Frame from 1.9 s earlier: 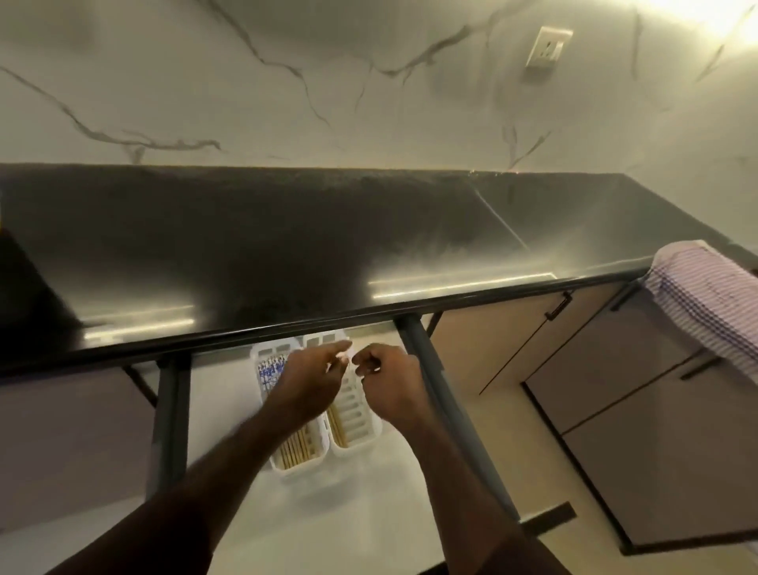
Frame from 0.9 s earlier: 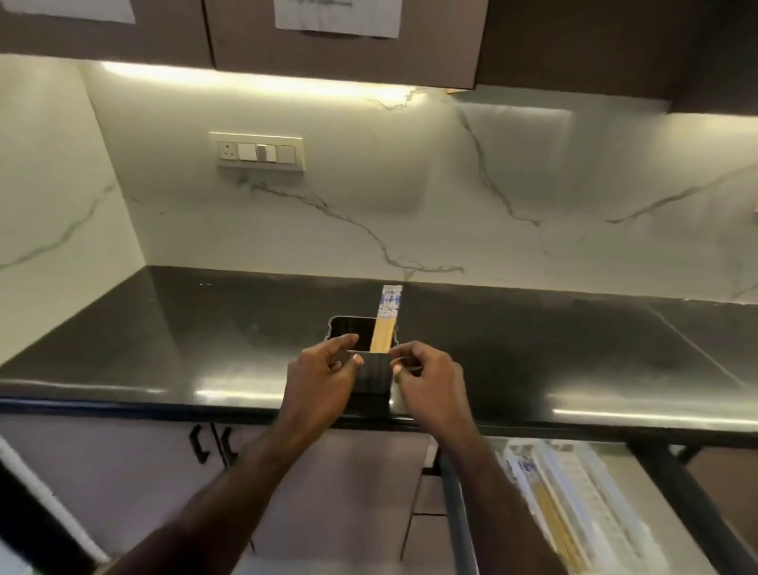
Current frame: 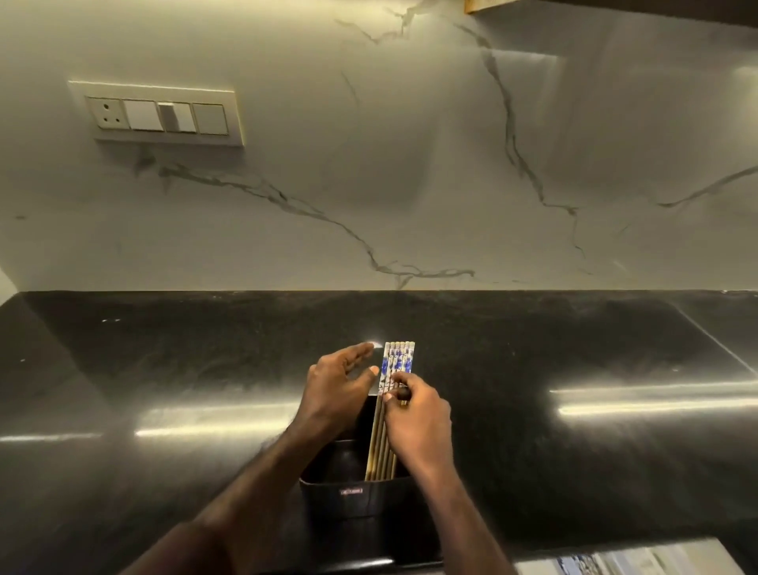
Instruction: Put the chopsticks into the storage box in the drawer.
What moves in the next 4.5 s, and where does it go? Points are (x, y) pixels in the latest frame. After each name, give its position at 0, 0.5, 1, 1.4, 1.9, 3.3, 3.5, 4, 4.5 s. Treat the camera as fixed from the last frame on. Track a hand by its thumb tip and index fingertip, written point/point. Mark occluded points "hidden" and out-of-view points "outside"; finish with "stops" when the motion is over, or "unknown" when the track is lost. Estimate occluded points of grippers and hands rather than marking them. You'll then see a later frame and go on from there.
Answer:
bunch of wooden chopsticks with blue-patterned tops: (381, 415) (366, 414) (332, 354) (326, 373) outside outside outside outside outside
left hand: (376, 367)/(370, 338) (379, 367)/(377, 342) (333, 298)/(334, 271) (288, 292)/(284, 244) outside outside outside outside outside
right hand: (388, 390)/(393, 367) (373, 395)/(372, 380) (319, 402)/(319, 398) (339, 505)/(334, 488) outside outside outside outside outside

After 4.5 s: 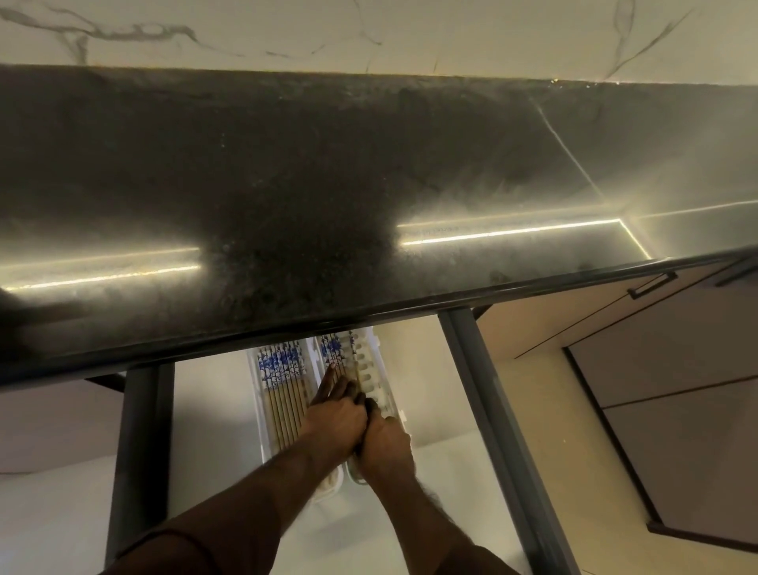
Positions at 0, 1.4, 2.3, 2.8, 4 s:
bunch of wooden chopsticks with blue-patterned tops: (346, 401) (359, 384) stops
left hand: (359, 423)/(365, 391) outside outside outside unknown
right hand: (356, 423)/(365, 403) outside outside outside unknown

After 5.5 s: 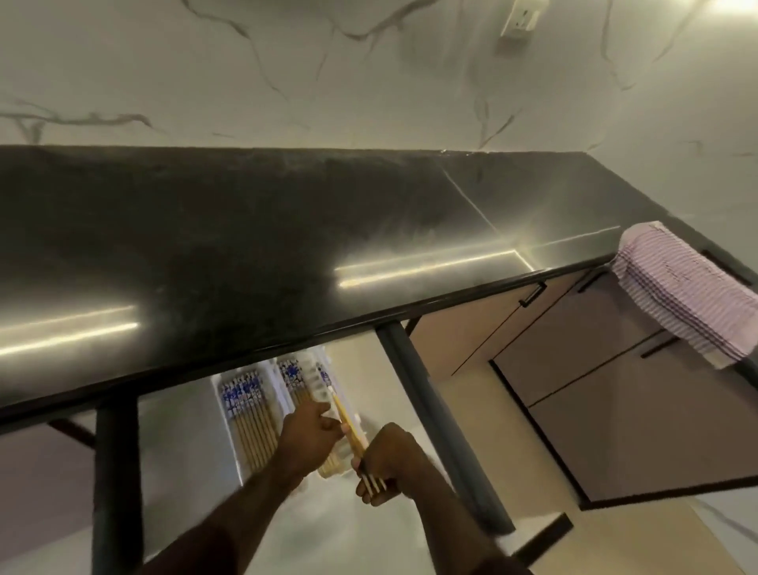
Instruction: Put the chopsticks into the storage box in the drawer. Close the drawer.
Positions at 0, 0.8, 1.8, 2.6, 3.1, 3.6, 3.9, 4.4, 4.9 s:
bunch of wooden chopsticks with blue-patterned tops: (349, 429) (329, 413) (328, 406) (326, 404) (328, 409) (335, 421) stops
left hand: (347, 427)/(335, 413) (326, 421)/(328, 387) (338, 420)/(334, 383) (332, 429)/(332, 405) (334, 426)/(335, 398) (339, 464)/(331, 415) (341, 494)/(326, 443) outside outside
right hand: (346, 472)/(365, 468) (328, 431)/(339, 429) (333, 432)/(336, 426) (336, 436)/(340, 429) (339, 431)/(345, 417) (348, 436)/(361, 419) (371, 483)/(376, 446) outside outside

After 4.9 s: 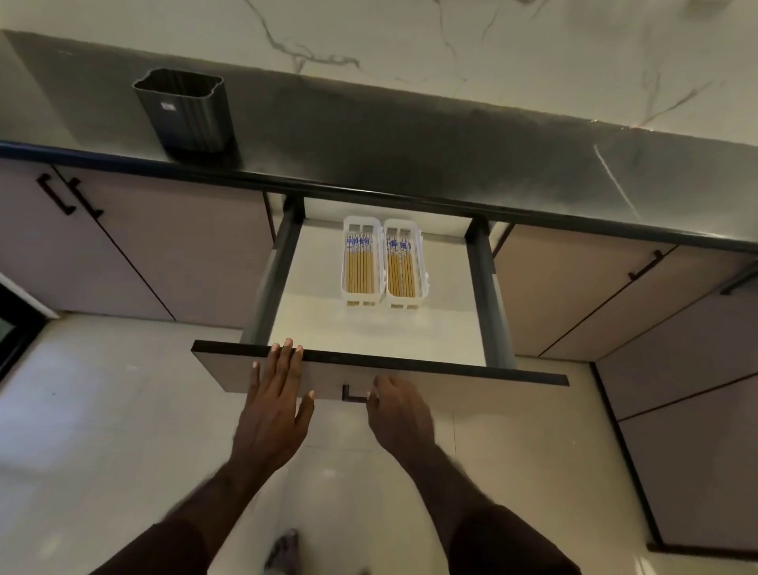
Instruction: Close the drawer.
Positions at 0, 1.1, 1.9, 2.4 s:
kitchen drawer with black handle: (379, 314) (378, 291) (377, 266) (378, 260)
left hand: (312, 389)/(296, 349) (311, 350)/(295, 307) (327, 258)/(311, 223) (335, 242)/(318, 210)
right hand: (372, 388)/(375, 388) (387, 367)/(389, 359) (387, 281)/(390, 280) (391, 259)/(392, 257)

